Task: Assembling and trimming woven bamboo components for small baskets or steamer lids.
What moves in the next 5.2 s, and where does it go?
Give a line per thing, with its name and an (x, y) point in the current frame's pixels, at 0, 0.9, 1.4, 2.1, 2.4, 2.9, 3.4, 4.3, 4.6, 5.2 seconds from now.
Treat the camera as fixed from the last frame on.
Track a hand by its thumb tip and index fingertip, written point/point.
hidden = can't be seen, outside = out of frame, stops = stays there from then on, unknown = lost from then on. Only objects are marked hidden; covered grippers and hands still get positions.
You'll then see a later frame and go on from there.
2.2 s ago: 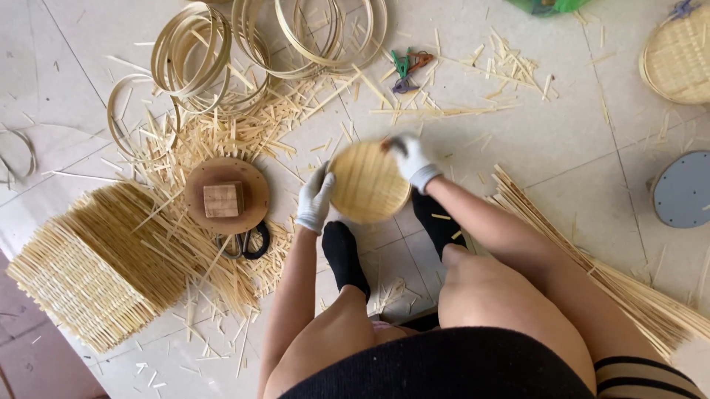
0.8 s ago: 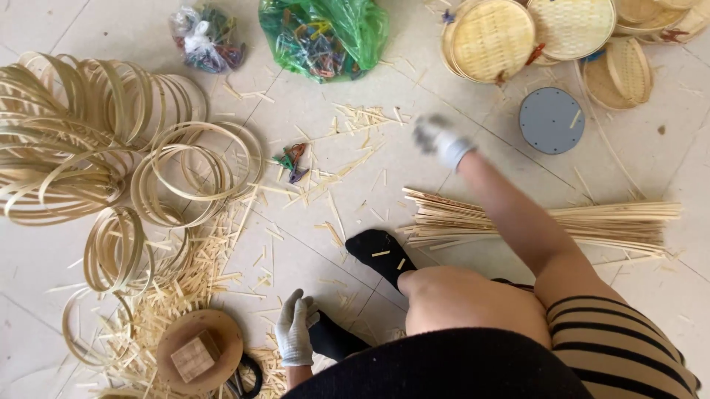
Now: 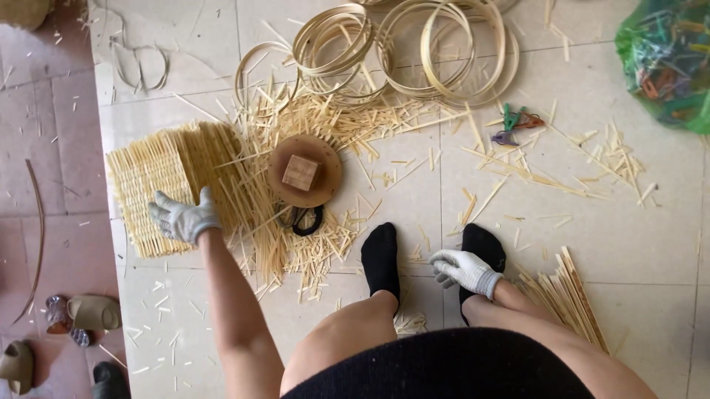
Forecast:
woven bamboo mat: (150, 195) (339, 140) (420, 216) (414, 214) (414, 215) (417, 212) (442, 187) (433, 182) stops
round wooden mold with block handle: (305, 171) (305, 171) (310, 163) (420, 217) (420, 217) (421, 215) (440, 197) hidden hidden hidden
left hand: (204, 192)/(150, 195) (334, 208)/(339, 195) (325, 177)/(297, 140) (427, 232)/(423, 193) (428, 232)/(424, 193) (429, 229)/(425, 189) (365, 193)/(362, 177) (410, 222)/(423, 200) (400, 214)/(409, 201) (361, 228)/(361, 230)
right hand: (436, 265)/(430, 264) (394, 243)/(391, 195) (447, 225)/(443, 216) (453, 217)/(449, 213) (455, 218)/(451, 214) (459, 212)/(450, 208) (469, 210)/(459, 196) (468, 212)/(435, 197) (424, 231)/(422, 163) (420, 233)/(422, 162)

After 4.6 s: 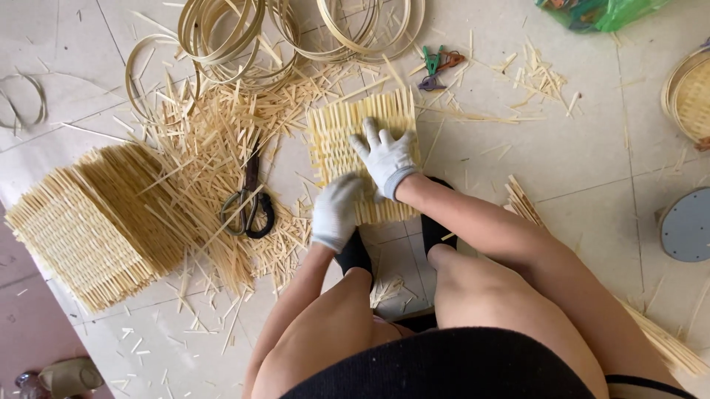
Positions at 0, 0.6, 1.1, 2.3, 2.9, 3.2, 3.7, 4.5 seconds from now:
thin bamboo strip: hidden (316, 199) (236, 206) hidden hidden hidden hidden hidden
left hand: (346, 193)/(350, 178) (315, 216)/(316, 217) (231, 233)/(212, 230) (355, 206)/(365, 154) (353, 159)/(336, 121) (357, 165)/(342, 117) (352, 159)/(338, 119) (380, 206)/(380, 172)
right hand: (375, 204)/(353, 134) (372, 207)/(353, 132) (380, 203)/(349, 135) (392, 202)/(373, 149) (389, 184)/(380, 106) (390, 183)/(382, 106) (386, 184)/(384, 113) (388, 202)/(385, 158)

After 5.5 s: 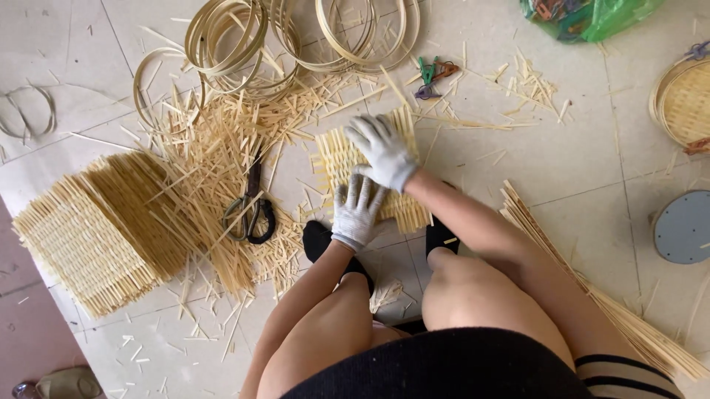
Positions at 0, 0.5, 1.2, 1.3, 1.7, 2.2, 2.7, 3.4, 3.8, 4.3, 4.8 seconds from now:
thin bamboo hoop: (361, 20) (361, 20) (361, 20) (361, 20) (361, 20) outside outside (385, 137) (365, 171) stops
left hand: (392, 222)/(383, 181) (357, 192)/(334, 185) (356, 189)/(332, 188) (356, 189)/(330, 187) (351, 193)/(353, 169) (349, 197)/(359, 171) (347, 196)/(359, 169) (334, 167)/(339, 160) (319, 187)/(304, 162) (328, 193)/(317, 171) (328, 186)/(320, 173)
right hand: (355, 174)/(352, 132) (398, 184)/(418, 164) (399, 180)/(413, 165) (397, 182)/(392, 170) (378, 164)/(377, 164) (352, 68)/(353, 61) (387, 26)/(392, 27) (417, 164)/(398, 157) (397, 153)/(393, 148) (405, 162)/(408, 155) (403, 160)/(403, 150)

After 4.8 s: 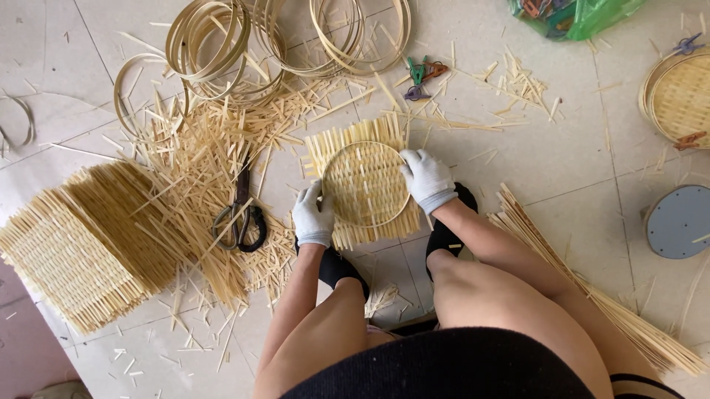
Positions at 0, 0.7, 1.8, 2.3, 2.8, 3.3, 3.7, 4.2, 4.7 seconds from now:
woven bamboo mat: (362, 182) (362, 182) (369, 200) (377, 204) (379, 214) stops
thin bamboo hoop: (365, 184) (375, 186) (374, 202) (378, 204) (377, 213) stops
left hand: (328, 194)/(318, 180) (340, 198)/(328, 176) (341, 215)/(331, 197) (349, 175)/(353, 166) (357, 184)/(366, 166) (362, 171)/(367, 165) (363, 164)/(364, 164) (339, 196)/(338, 184) (336, 192)/(337, 187)
right hand: (402, 165)/(403, 154) (405, 163)/(403, 151) (408, 185)/(405, 172) (387, 165)/(381, 159) (384, 172)/(381, 171) (373, 169)/(380, 168) (370, 159)/(378, 169) (355, 166)/(353, 150) (341, 182)/(347, 179)

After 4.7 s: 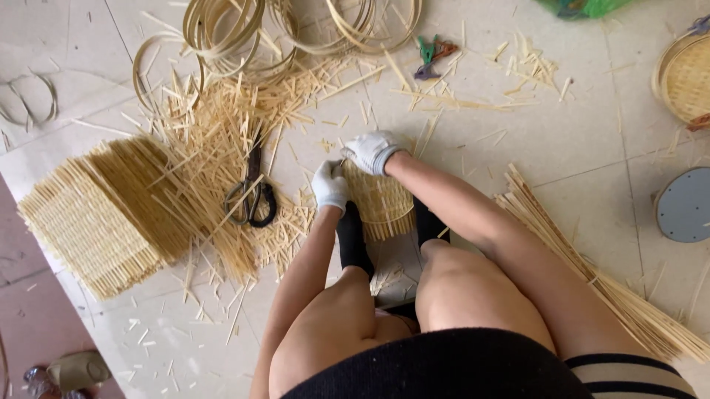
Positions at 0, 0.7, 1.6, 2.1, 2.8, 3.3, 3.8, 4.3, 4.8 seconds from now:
woven bamboo mat: (379, 188) (387, 190) (390, 155) (391, 191) (394, 197) (391, 197) stops
thin bamboo hoop: (379, 184) (387, 188) (397, 156) (389, 199) stops
left hand: (338, 164)/(339, 160) (399, 227)/(405, 235) (357, 157)/(357, 164) (371, 165)/(351, 137) (369, 164)/(380, 150) (371, 162)/(376, 156) (359, 178)/(357, 166) (353, 176)/(353, 171) (353, 178)/(353, 177)
right hand: (342, 152)/(348, 151) (333, 196)/(348, 187) (408, 106)/(411, 112) (409, 165)/(412, 154) (390, 162)/(392, 150) (383, 149)/(389, 157) (382, 152)/(386, 150) (353, 168)/(361, 165) (352, 167)/(363, 169)

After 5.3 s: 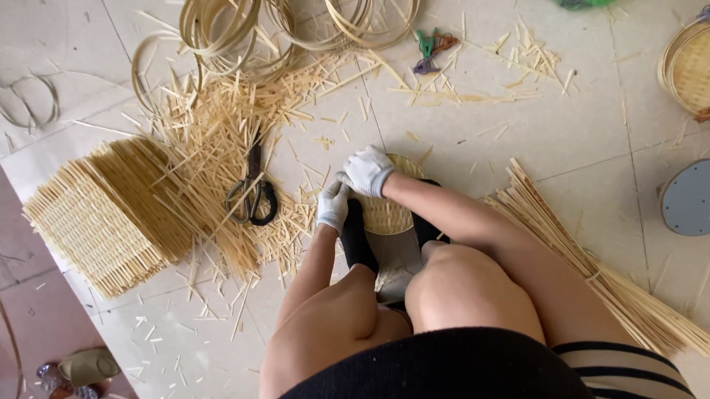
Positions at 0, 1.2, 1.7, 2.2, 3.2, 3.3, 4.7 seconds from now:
woven bamboo mat: (387, 196) (412, 242) (394, 190) (388, 191) (382, 169) (386, 163) (376, 146)
round wooden mold with block handle: hidden hidden hidden hidden (381, 168) (385, 163) (380, 152)
left hand: (349, 184)/(352, 180) (166, 322)/(167, 301) (363, 193)/(356, 191) (355, 190)/(355, 192) (388, 220)/(384, 215) (365, 222)/(363, 218) (344, 337)/(313, 294)
right hand: (337, 176)/(353, 173) outside (407, 149)/(411, 153) (403, 151)/(404, 161) (411, 162)/(409, 155) (413, 160)/(413, 156) (354, 172)/(379, 128)

